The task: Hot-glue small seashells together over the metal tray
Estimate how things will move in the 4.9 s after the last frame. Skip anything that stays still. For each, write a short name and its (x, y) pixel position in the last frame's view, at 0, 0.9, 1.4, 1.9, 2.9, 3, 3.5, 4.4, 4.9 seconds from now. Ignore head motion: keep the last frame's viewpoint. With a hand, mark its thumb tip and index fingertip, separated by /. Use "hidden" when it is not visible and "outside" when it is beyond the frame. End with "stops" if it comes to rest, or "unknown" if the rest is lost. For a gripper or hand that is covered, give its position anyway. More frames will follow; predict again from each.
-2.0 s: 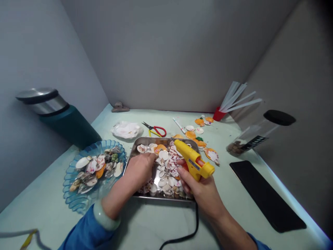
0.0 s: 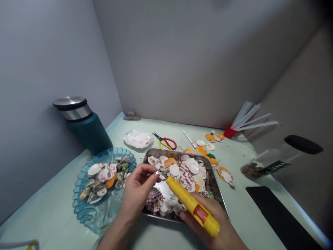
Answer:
yellow hot glue gun: (191, 206) (208, 180) (209, 180) (207, 179) (184, 206) (184, 208) (185, 208) (178, 207) (177, 206)
small metal clip: (158, 174) (180, 190) (181, 190) (181, 191) (162, 173) (162, 174) (162, 174) (157, 171) (152, 168)
left hand: (159, 173)/(155, 172) (177, 190)/(175, 191) (178, 193)/(178, 191) (173, 191)/(179, 192) (157, 177)/(162, 177) (158, 177)/(162, 177) (157, 177)/(162, 178) (154, 173)/(157, 174) (148, 171)/(152, 170)
right hand: (181, 213)/(182, 212) (188, 190)/(190, 180) (190, 189)/(190, 180) (189, 189)/(190, 181) (184, 213)/(180, 203) (184, 213)/(180, 204) (184, 213)/(179, 204) (188, 222)/(179, 202) (173, 179)/(171, 181)

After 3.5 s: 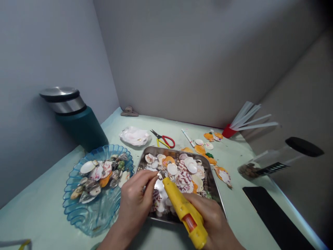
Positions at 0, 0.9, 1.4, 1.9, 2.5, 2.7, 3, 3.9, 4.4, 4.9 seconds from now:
yellow hot glue gun: (183, 210) (175, 212) (170, 212) stops
small metal clip: (160, 174) (155, 170) (150, 167) (147, 165) (156, 172) (162, 176) (163, 177) (166, 180) (165, 187) (164, 188)
small white seashell: hidden hidden hidden hidden (173, 176) (173, 183) (169, 184) (169, 185) (168, 188) (166, 190)
left hand: (154, 177)/(160, 178) (151, 173)/(155, 174) (145, 171)/(149, 170) (143, 169)/(146, 168) (153, 176)/(157, 176) (157, 181)/(162, 180) (158, 183)/(165, 181) (160, 185)/(170, 184) (165, 189)/(167, 183) (165, 189)/(167, 186)
right hand: (182, 216)/(177, 206) (186, 224)/(177, 203) (172, 179)/(169, 181) (153, 174)/(152, 168) (177, 175)/(167, 170) (176, 186)/(171, 176) (173, 186)/(165, 179) (172, 186)/(168, 178) (173, 191)/(167, 188) (174, 193)/(165, 191)

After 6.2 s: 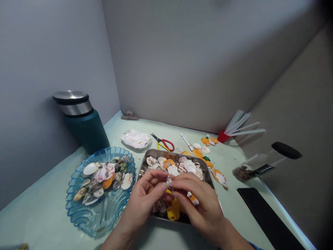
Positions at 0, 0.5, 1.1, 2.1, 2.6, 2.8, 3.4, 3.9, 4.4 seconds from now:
right hand: (178, 192)/(171, 188) (176, 194)/(171, 185) (175, 193)/(174, 179) (174, 191)/(176, 177) (175, 189)/(174, 176) (174, 190)/(173, 178) (173, 188)/(173, 177) (171, 188)/(172, 175) (178, 183)/(173, 184)

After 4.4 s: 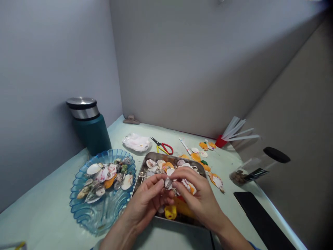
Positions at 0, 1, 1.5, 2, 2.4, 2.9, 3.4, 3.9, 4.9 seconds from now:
yellow hot glue gun: (175, 208) (175, 208) (175, 208) (175, 208) (175, 208) (175, 208) (174, 204) (205, 180) (188, 202)
small metal clip: (168, 182) (170, 182) (171, 183) (170, 183) (169, 182) (163, 176) (154, 168) (154, 168) (160, 172)
small white seashell: (169, 184) (171, 186) (172, 187) (171, 186) (171, 186) (166, 179) (156, 170) (157, 170) (162, 176)
left hand: (165, 180)/(169, 179) (169, 187)/(171, 180) (169, 188)/(171, 181) (168, 185)/(171, 180) (168, 184)/(172, 180) (164, 178)/(166, 175) (154, 172)/(155, 170) (155, 172)/(157, 169) (160, 174)/(163, 172)
right hand: (175, 182)/(171, 182) (176, 179)/(174, 180) (176, 177)/(174, 179) (180, 182)/(173, 185) (176, 182)/(170, 183) (184, 184)/(178, 183) (183, 211)/(175, 198) (198, 192)/(192, 187) (184, 210)/(180, 197)

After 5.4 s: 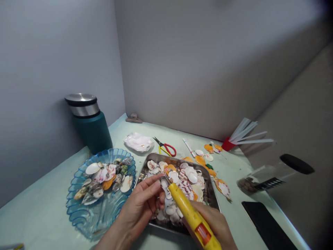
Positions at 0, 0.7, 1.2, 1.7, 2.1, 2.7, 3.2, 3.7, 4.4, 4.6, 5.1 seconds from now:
right hand: (187, 224)/(183, 209) (192, 230)/(183, 210) (190, 235)/(181, 210) (192, 233)/(183, 210) (195, 231)/(185, 209) (192, 235)/(183, 210) (192, 237)/(183, 211) (194, 238)/(183, 210) (192, 240)/(182, 210) (195, 241)/(181, 212) (192, 235)/(183, 209)

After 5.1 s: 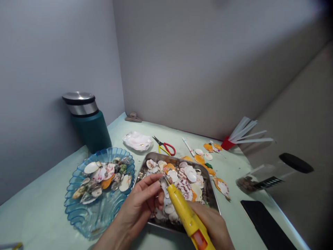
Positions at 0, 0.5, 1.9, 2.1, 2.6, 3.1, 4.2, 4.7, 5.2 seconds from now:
right hand: (191, 235)/(182, 208) (190, 237)/(181, 208) (192, 242)/(181, 211) (191, 240)/(181, 210) (191, 239)/(181, 209) (190, 237)/(182, 209) (190, 235)/(181, 209) (194, 239)/(182, 210) (191, 239)/(183, 210)

